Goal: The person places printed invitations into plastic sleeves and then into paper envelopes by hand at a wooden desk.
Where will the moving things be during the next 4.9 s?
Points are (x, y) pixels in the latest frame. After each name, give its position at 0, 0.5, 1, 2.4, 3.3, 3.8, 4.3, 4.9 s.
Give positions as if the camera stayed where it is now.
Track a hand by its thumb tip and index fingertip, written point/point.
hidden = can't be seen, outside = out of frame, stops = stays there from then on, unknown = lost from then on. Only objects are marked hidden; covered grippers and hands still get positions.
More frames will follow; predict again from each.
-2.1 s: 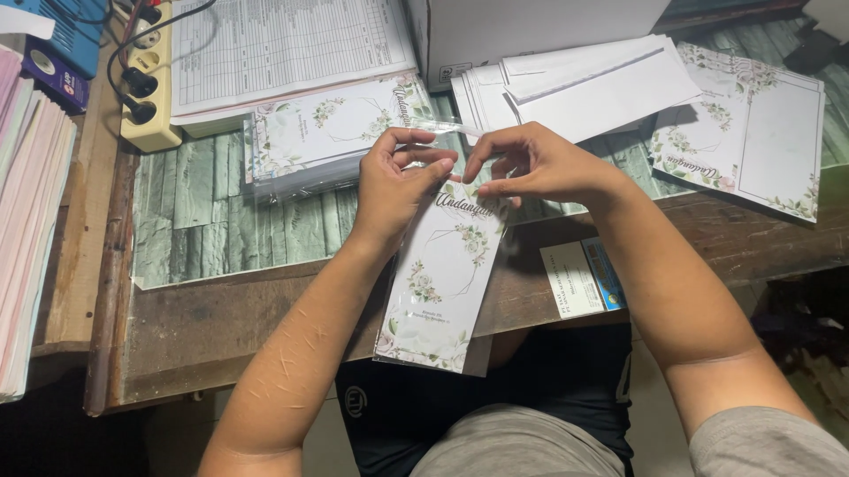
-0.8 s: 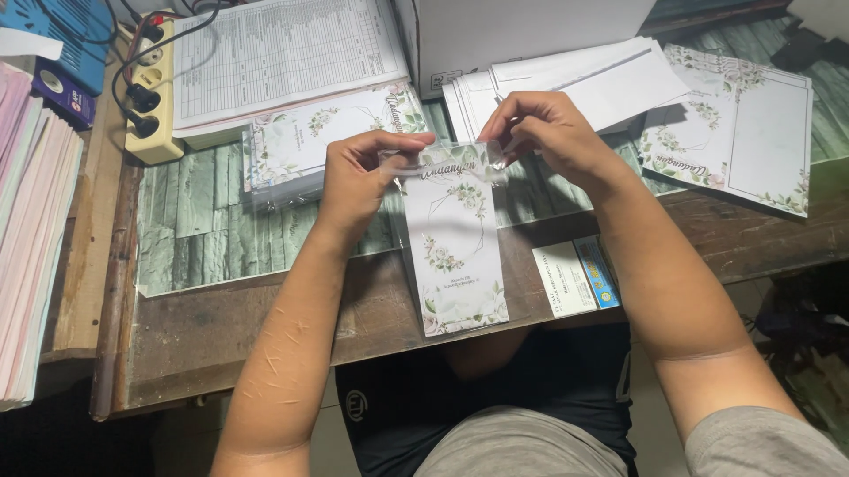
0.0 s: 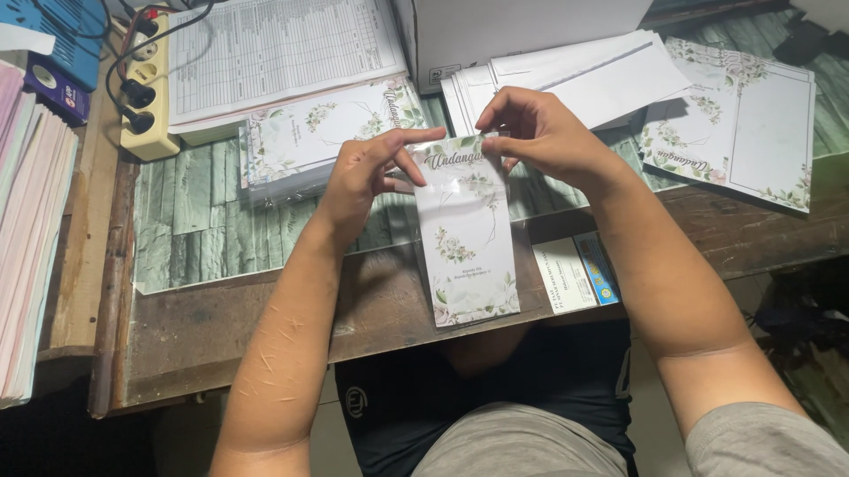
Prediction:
floral invitation in plastic sleeve: (467, 232) (460, 231) (469, 225) (315, 94) (330, 131) stops
left hand: (411, 143)/(436, 160) (446, 192)/(418, 152) (436, 161)/(418, 181) (222, 124)/(234, 125) (314, 183)/(285, 151) (335, 197)/(303, 128) (337, 172)/(313, 110) (388, 126)/(356, 85)
right hand: (479, 148)/(480, 132) (476, 153)/(475, 126) (477, 141)/(476, 126) (416, 70)/(415, 85) (386, 153)/(369, 103) (386, 173)/(375, 109) (481, 99)/(490, 51) (614, 51)/(608, 40)

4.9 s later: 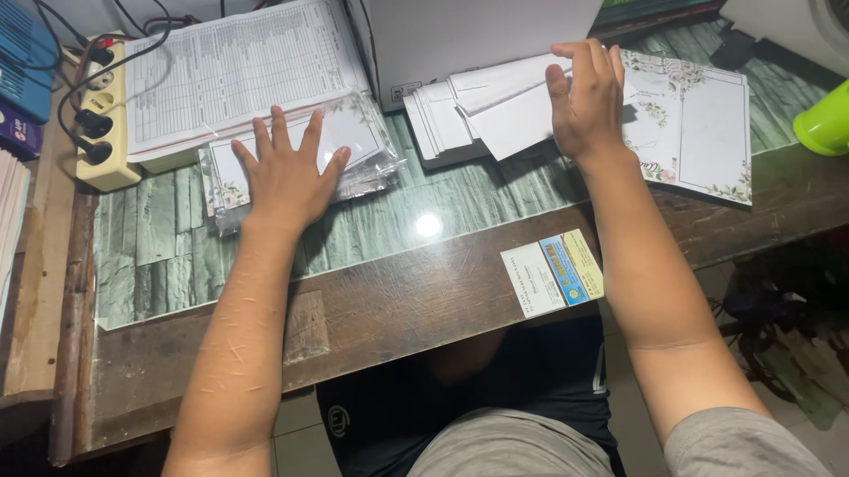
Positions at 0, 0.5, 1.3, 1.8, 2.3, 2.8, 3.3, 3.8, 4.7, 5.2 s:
floral invitation with blue-cornered inside: (679, 126) (679, 126) (679, 126) (679, 126) (679, 126) (680, 122) (693, 132) (582, 228) (485, 245) (485, 245)
left hand: (348, 146)/(315, 106) (347, 150)/(317, 113) (304, 130)/(270, 93) (383, 158)/(360, 132) (406, 178)/(384, 141) (402, 177)/(387, 141) (400, 173)/(387, 141) (432, 203)/(460, 185) (459, 277)/(467, 249) (414, 204)/(423, 194)
right hand: (555, 67)/(552, 56) (452, 121)/(458, 94) (380, 128)/(379, 112) (554, 128)/(547, 118) (536, 142)/(533, 126) (645, 197)/(662, 153) (758, 162)/(747, 145) (605, 144)/(589, 141) unknown

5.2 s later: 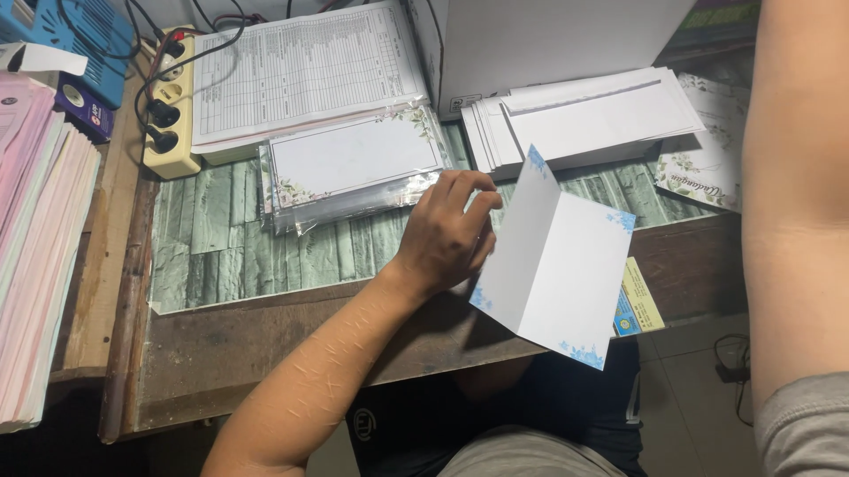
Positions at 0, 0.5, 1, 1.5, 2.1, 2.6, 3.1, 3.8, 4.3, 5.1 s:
floral invitation with blue-cornered inside: (544, 262) (544, 262) (544, 262) (544, 262) (544, 262) (544, 262) (562, 280) (570, 294) (563, 298) (552, 272)
clear plastic sleeve: hidden hidden (473, 170) (449, 186) (434, 182) (380, 180) (386, 317) (401, 302) (401, 312) (415, 300)
left hand: (481, 216)/(493, 208) (491, 207)/(428, 151) (427, 151)/(434, 159) (373, 177)/(370, 165) (352, 161)/(349, 147) (341, 173)/(324, 140) (386, 220)/(389, 187) (417, 243)/(420, 204) (424, 250)/(426, 215) (422, 236)/(422, 209)

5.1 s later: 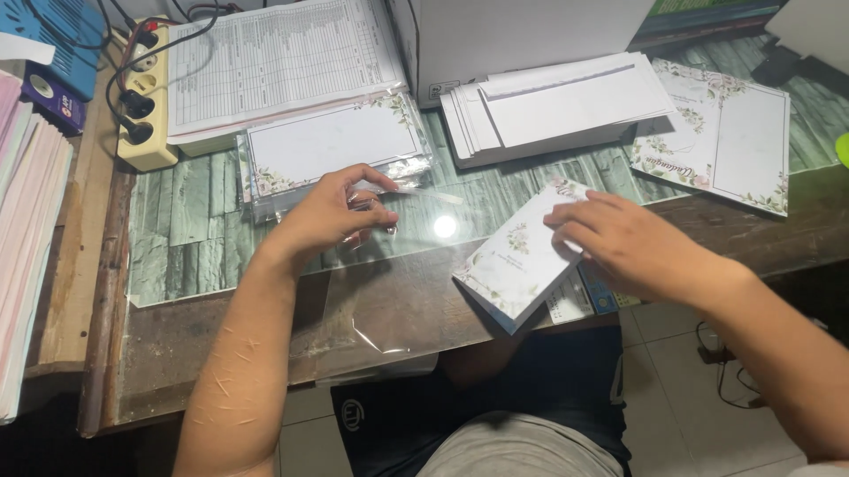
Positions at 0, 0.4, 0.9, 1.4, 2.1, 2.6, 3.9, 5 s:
floral invitation with blue-cornered inside: (527, 253) (535, 250) (532, 259) (442, 182) (543, 73) (524, 80) (519, 93) (502, 103)
clear plastic sleeve: (391, 285) (391, 284) (397, 305) (450, 317) (440, 280) (441, 274) (425, 282) (419, 276)
left hand: (396, 220)/(395, 194) (402, 229)/(402, 197) (426, 251)/(427, 239) (434, 213)/(429, 200) (425, 198)/(402, 180) (422, 196)/(398, 176) (422, 202)/(404, 177) (408, 190)/(393, 168)
right hand: (569, 256)/(552, 237) (560, 235)/(594, 167) (531, 199)/(544, 179) (499, 126)/(495, 130) (582, 76)/(598, 99) (562, 88)/(579, 65) (527, 111)/(552, 73) (514, 125)/(529, 91)

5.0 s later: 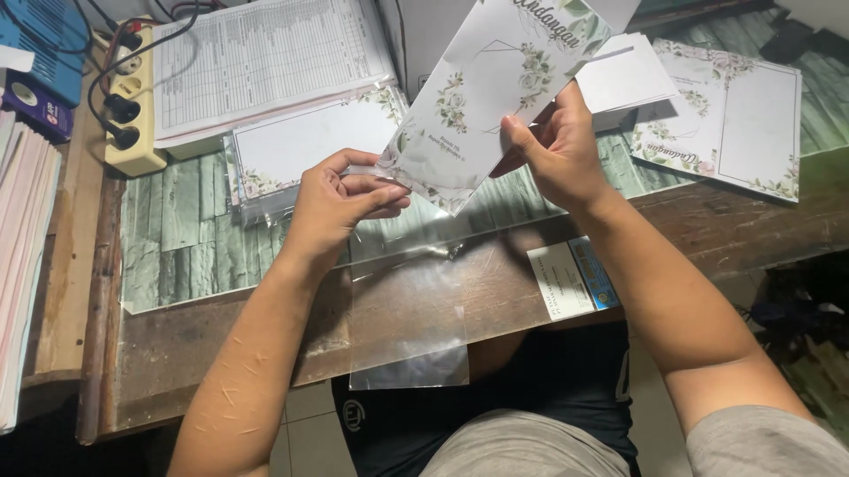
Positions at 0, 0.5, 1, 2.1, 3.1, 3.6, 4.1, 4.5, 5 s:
floral invitation with blue-cornered inside: (494, 95) (456, 130) (434, 181) (414, 291) (477, 293) (483, 285) (495, 288) (512, 284) (498, 298)
clear plastic sleeve: (411, 278) (408, 280) (398, 305) (416, 278) (481, 318) (467, 309) (476, 304) (488, 295) (475, 306)
left hand: (398, 190)/(382, 167) (404, 197)/(390, 171) (419, 213)/(403, 172) (385, 171)/(363, 147) (468, 415)/(455, 375) (394, 403)/(388, 422) (379, 376)/(347, 357) (427, 381)/(454, 415) (392, 375)/(406, 381)
right hand: (506, 119)/(521, 82) (472, 158)/(479, 133) (488, 133)/(496, 89) (448, 197)/(444, 195) (526, 338)/(507, 284) (499, 283)/(501, 229) (459, 298)/(469, 221) (433, 329)/(434, 252) (426, 406)/(411, 282)

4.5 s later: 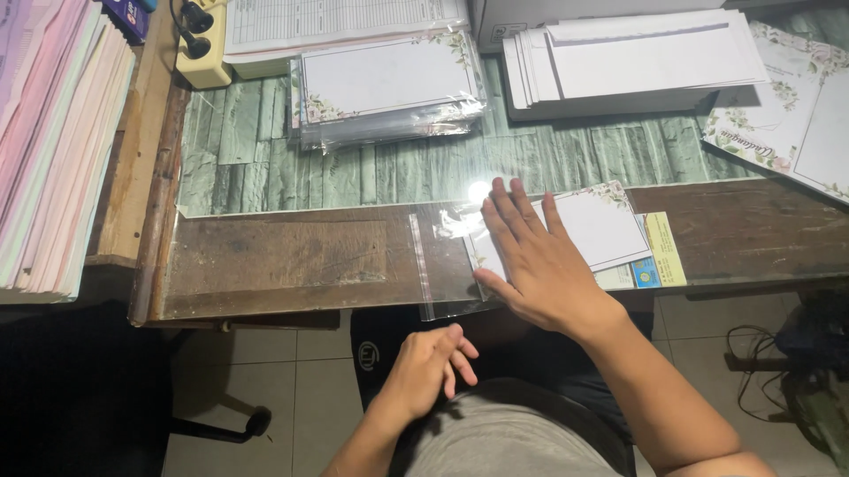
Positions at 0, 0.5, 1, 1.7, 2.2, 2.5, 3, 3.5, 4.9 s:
floral invitation with blue-cornered inside: (557, 240) (540, 252) (536, 254) (546, 236) (549, 235) (546, 229) (547, 234) (545, 234) (559, 241)
clear plastic sleeve: (531, 248) (515, 258) (526, 258) (524, 241) (545, 236) (543, 230) (544, 235) (542, 235) (554, 245)
left hand: (455, 322)/(473, 361) (425, 309)/(434, 319) (518, 330)/(473, 230) (445, 273)/(408, 238) (490, 264)/(488, 235) (553, 262)/(535, 232) (526, 270)/(473, 196) (510, 278)/(521, 211) (491, 280)/(483, 206)
right hand: (470, 272)/(483, 199) (449, 346)/(458, 221) (462, 350)/(471, 213) (489, 312)/(529, 203) (486, 307)/(524, 201) (503, 306)/(522, 212) (492, 313)/(517, 210) (504, 296)/(516, 211) (533, 303)/(525, 293)

